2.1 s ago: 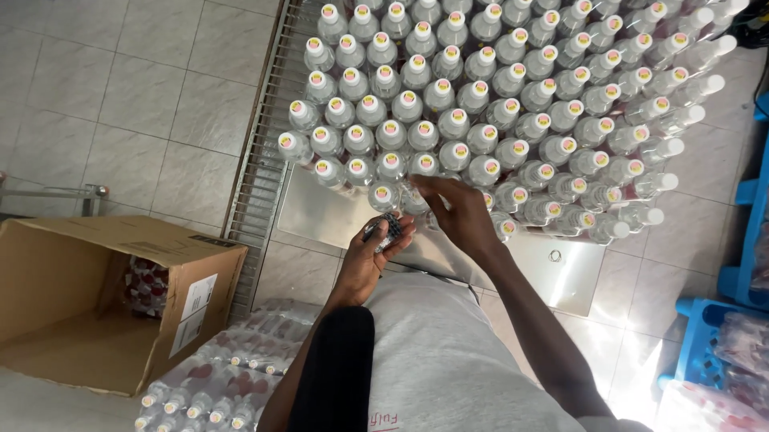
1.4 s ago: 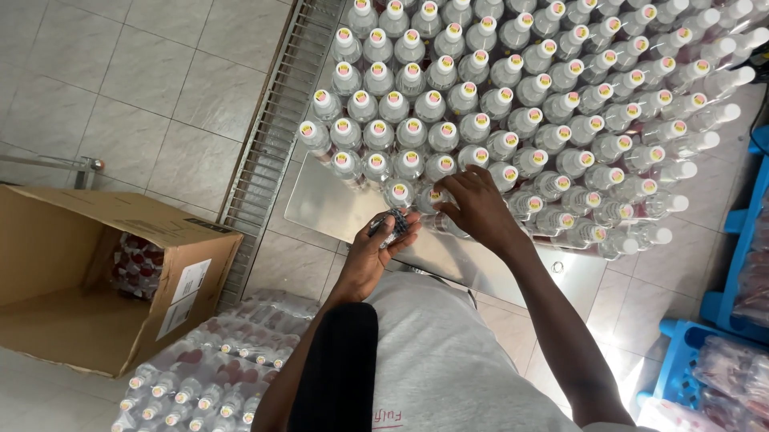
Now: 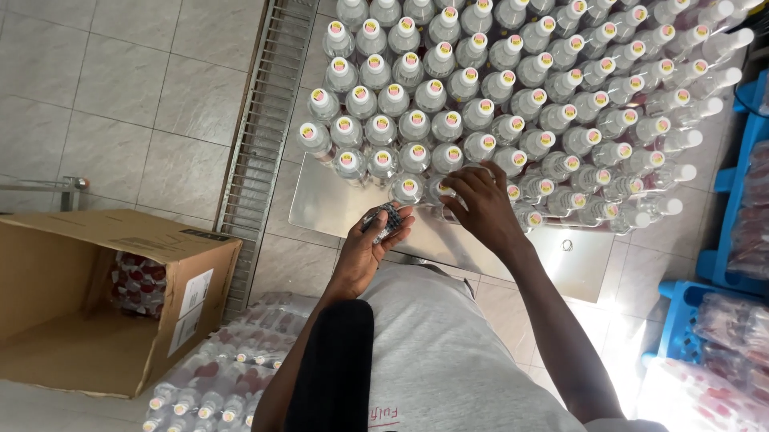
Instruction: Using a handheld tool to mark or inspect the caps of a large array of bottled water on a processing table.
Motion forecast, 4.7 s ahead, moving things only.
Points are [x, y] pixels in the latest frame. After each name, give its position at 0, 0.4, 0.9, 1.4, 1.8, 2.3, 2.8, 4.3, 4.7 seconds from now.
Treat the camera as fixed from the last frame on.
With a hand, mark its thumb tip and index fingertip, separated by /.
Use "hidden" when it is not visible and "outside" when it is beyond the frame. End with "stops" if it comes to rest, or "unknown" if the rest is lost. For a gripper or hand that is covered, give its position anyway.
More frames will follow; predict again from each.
bunch of clear plastic seal sleeves: [384, 220] [377, 221] [390, 220] [402, 223] [371, 221] [347, 222] [355, 219] [331, 220] [287, 213]
clear plastic seal sleeve: hidden hidden hidden hidden [398, 195] [399, 179] [403, 183] stops
left hand: [384, 214]/[397, 204] [378, 214]/[392, 206] [393, 215]/[404, 210] [403, 217]/[414, 210] [370, 216]/[383, 204] [343, 220]/[354, 205] [351, 215]/[363, 203] [333, 211]/[346, 206] [289, 207]/[303, 204]
right hand: [439, 200]/[443, 182] [436, 212]/[438, 173] [391, 239]/[401, 206] [411, 233]/[413, 201] [407, 200]/[405, 180] [408, 180]/[395, 168] [412, 186]/[404, 177] [338, 225]/[348, 205] [302, 218]/[310, 199]

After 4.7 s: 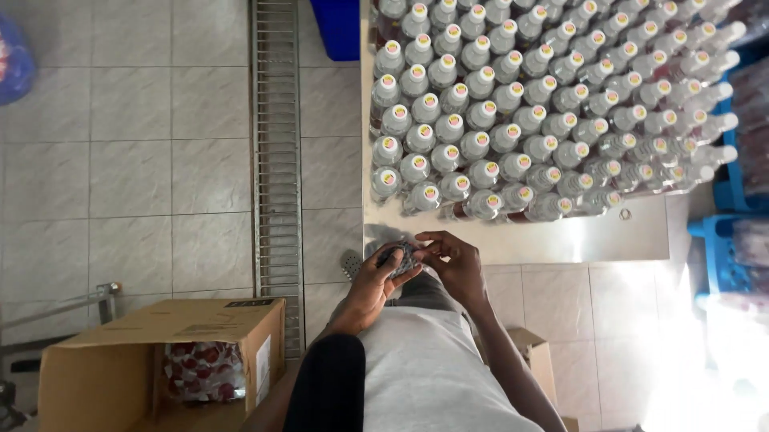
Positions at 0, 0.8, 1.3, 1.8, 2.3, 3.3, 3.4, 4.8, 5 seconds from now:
bunch of clear plastic seal sleeves: [398, 257] [360, 243] [388, 223] [400, 211] [421, 218] [412, 222] [414, 222] [436, 217] [436, 219]
clear plastic seal sleeve: hidden hidden hidden hidden [441, 206] [473, 178] [470, 178] stops
left hand: [400, 251]/[408, 244] [358, 236]/[370, 225] [387, 215]/[397, 205] [400, 203]/[408, 195] [421, 211]/[429, 204] [412, 218]/[421, 210] [414, 217]/[424, 209] [441, 210]/[448, 204] [444, 218]/[448, 211]
right hand: [414, 257]/[417, 238] [438, 190]/[430, 183] [437, 202]/[439, 195] [427, 215]/[431, 192] [441, 210]/[443, 195] [463, 189]/[471, 165] [463, 192]/[465, 167] [445, 221]/[450, 201] [454, 222]/[456, 203]

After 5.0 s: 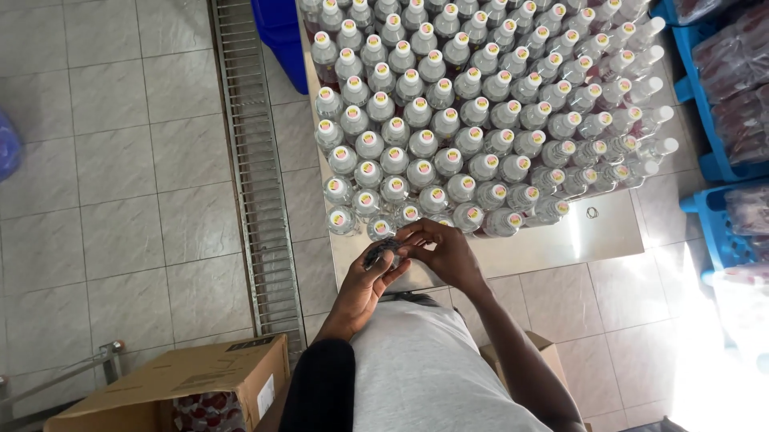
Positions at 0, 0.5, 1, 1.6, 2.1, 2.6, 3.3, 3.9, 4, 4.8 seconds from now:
bunch of clear plastic seal sleeves: [382, 253] [374, 250] [367, 253] [377, 251] [393, 241] [401, 246] [395, 247] [383, 250] [384, 249] [389, 253]
clear plastic seal sleeve: [400, 245] [432, 184] [440, 194] stops
clear plastic seal sleeve: hidden hidden hidden hidden hidden [420, 238] [467, 177] stops
left hand: [389, 252]/[394, 242] [373, 247]/[384, 236] [365, 250]/[375, 237] [377, 247]/[387, 236] [395, 235]/[403, 225] [405, 240]/[411, 233] [398, 242]/[406, 230] [385, 246]/[393, 234] [385, 245]/[394, 234] [392, 248]/[401, 238]
right hand: [398, 254]/[397, 235] [438, 184]/[424, 174] [446, 203]/[440, 191] [442, 207]/[436, 187] [398, 256]/[399, 228] [419, 247]/[419, 226] [472, 178]/[465, 155] [482, 180]/[465, 167] [477, 188]/[465, 172] [474, 193]/[458, 175]

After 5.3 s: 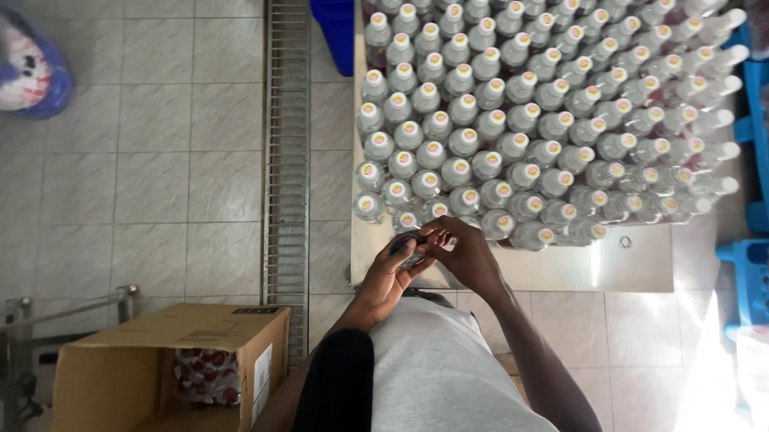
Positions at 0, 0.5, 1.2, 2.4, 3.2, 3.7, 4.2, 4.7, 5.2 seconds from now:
bunch of clear plastic seal sleeves: [408, 247] [370, 245] [332, 263] [360, 247] [348, 256] [355, 255] [369, 248] [375, 249] [362, 254]
clear plastic seal sleeve: hidden [385, 222] [363, 208] [370, 206] stops
clear plastic seal sleeve: hidden hidden hidden [378, 233] [399, 191] stops
clear plastic seal sleeve: hidden hidden hidden hidden hidden hidden hidden [401, 218] [429, 181]
left hand: [413, 240]/[420, 232] [369, 241]/[378, 232] [329, 257]/[341, 244] [358, 241]/[367, 233] [344, 251]/[357, 239] [352, 249]/[364, 237] [367, 241]/[377, 229] [376, 243]/[388, 234] [362, 249]/[375, 237]
right hand: [420, 254]/[422, 232] [391, 222]/[390, 209] [372, 213]/[365, 204] [376, 241]/[372, 220] [399, 198]/[393, 187] [403, 202]/[390, 184] [376, 255]/[372, 227] [415, 220]/[404, 201] [435, 180]/[420, 175]

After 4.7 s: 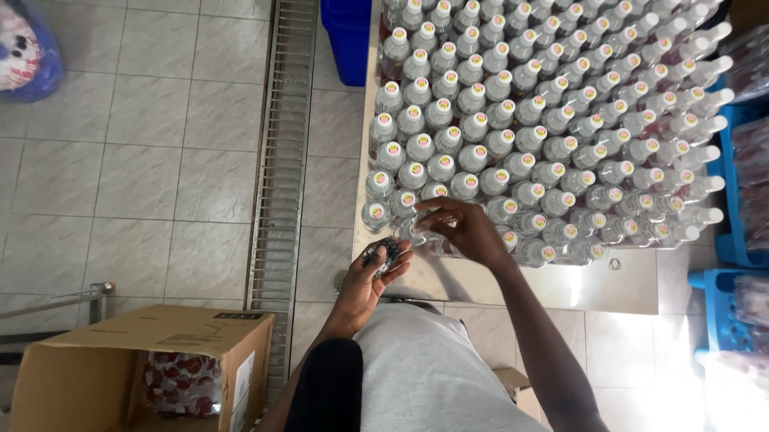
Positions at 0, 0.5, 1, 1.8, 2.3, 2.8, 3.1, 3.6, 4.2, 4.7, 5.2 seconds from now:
clear plastic seal sleeve: [411, 226] [439, 191] stops
left hand: [384, 249]/[395, 240] [369, 254]/[381, 243] [368, 255]/[380, 244] [376, 256]/[388, 246] [397, 243]/[406, 235] [398, 250]/[408, 242] [391, 250]/[401, 241] [384, 250]/[395, 241] stops
right hand: [426, 228]/[416, 209] [446, 191]/[431, 184] [445, 203]/[441, 183] [440, 206]/[433, 182] [406, 253]/[405, 225] [479, 194]/[478, 175] [482, 172]/[469, 165] [473, 193]/[474, 176] [474, 195]/[467, 178] [472, 198]/[468, 177] [482, 198]/[477, 178]

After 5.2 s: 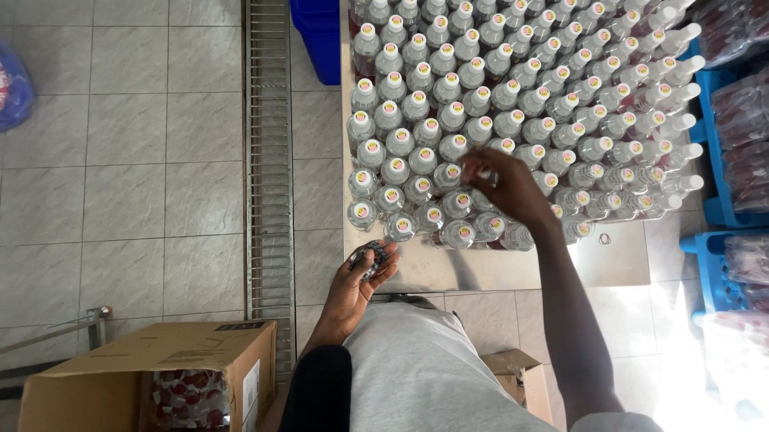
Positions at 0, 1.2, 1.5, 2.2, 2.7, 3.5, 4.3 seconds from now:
bunch of clear plastic seal sleeves: [369, 258] [429, 258] [474, 245] [499, 240] [502, 235] [486, 242] [456, 244]
clear plastic seal sleeve: hidden hidden [509, 235] [559, 177] [559, 179] hidden hidden
left hand: [371, 253]/[381, 243] [435, 254]/[443, 249] [480, 242]/[481, 236] [506, 236]/[505, 226] [510, 233]/[511, 224] [496, 239]/[499, 230] [456, 240]/[462, 233]
right hand: [463, 187]/[457, 167] [445, 253]/[446, 237] [520, 229]/[513, 219] [562, 187]/[557, 175] [567, 193]/[556, 156] [499, 252]/[503, 227] [530, 160]/[512, 150]

